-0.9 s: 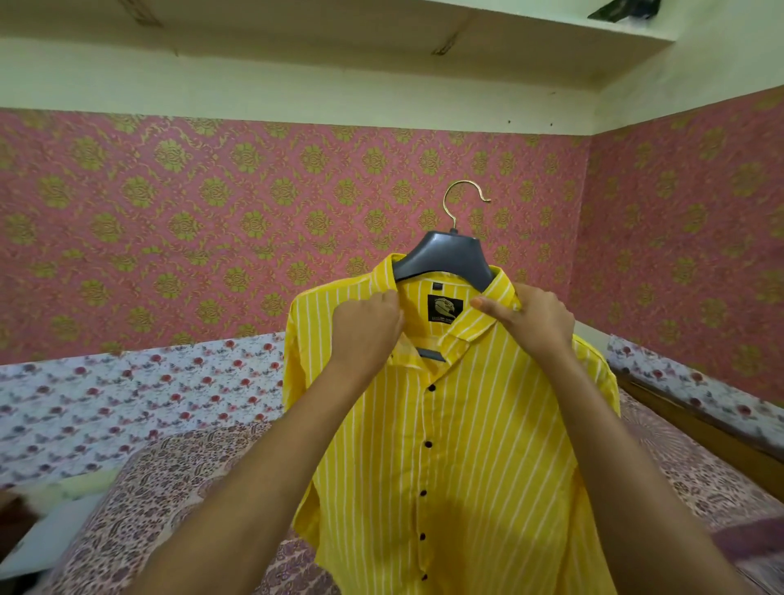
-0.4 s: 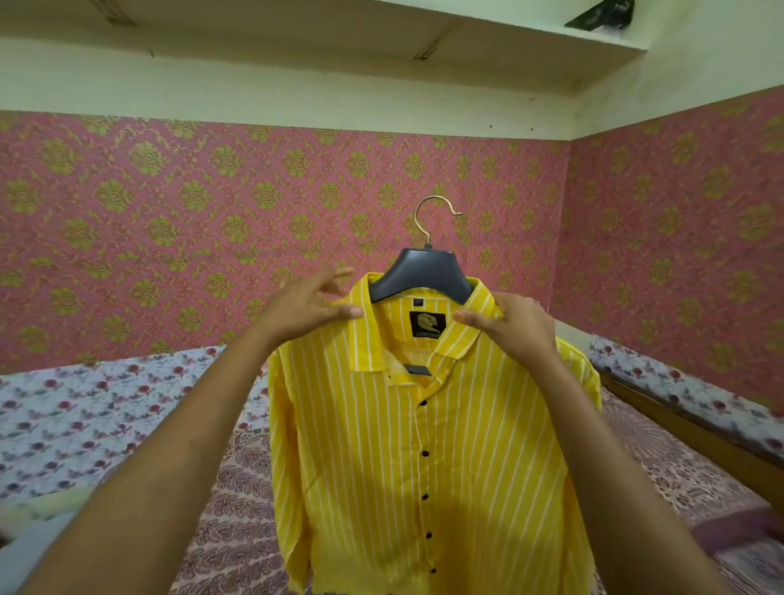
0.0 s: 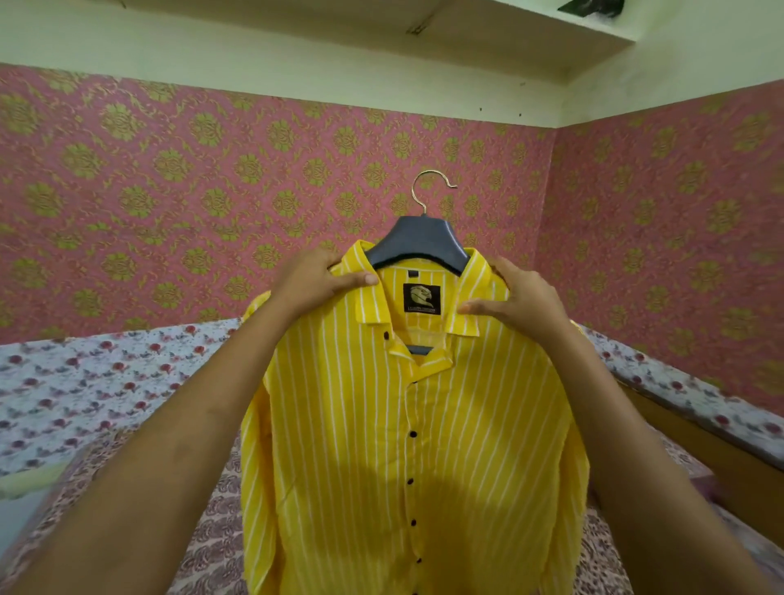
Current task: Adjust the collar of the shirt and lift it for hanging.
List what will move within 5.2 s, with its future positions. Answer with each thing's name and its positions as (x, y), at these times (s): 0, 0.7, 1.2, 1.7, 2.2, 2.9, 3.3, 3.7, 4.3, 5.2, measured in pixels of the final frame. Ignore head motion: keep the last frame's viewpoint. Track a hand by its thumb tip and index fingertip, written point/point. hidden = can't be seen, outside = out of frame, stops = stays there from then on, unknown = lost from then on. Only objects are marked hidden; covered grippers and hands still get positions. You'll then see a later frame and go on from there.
yellow striped shirt on a hanger: (416, 429) (464, 501) outside hidden hidden hidden hidden hidden hidden hidden
left hand: (380, 276)/(331, 279) (436, 321)/(381, 317) outside unknown
right hand: (457, 303)/(479, 270) (539, 338)/(584, 352) outside unknown

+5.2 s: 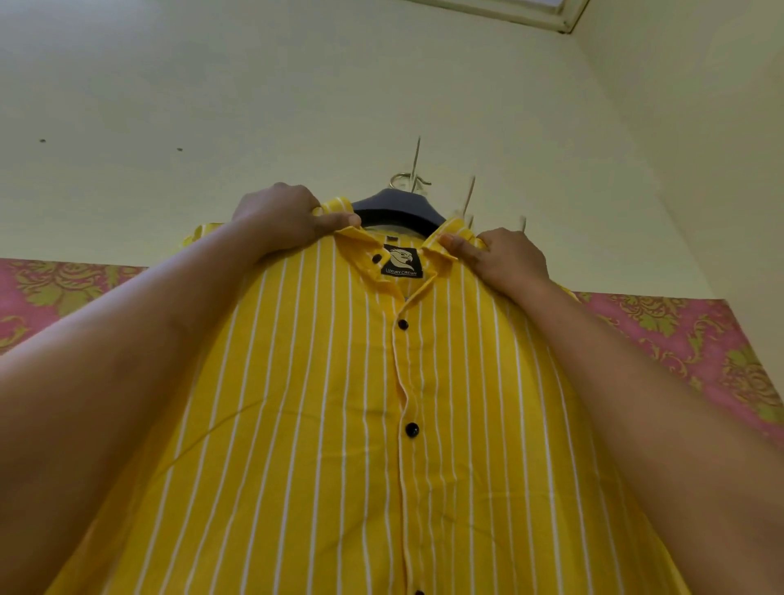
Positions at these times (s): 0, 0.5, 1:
yellow striped shirt on a hanger: (412, 478) outside outside
left hand: (360, 215)/(306, 228) (370, 339)/(352, 275) outside
right hand: (446, 233)/(480, 266) (434, 335)/(463, 266) outside

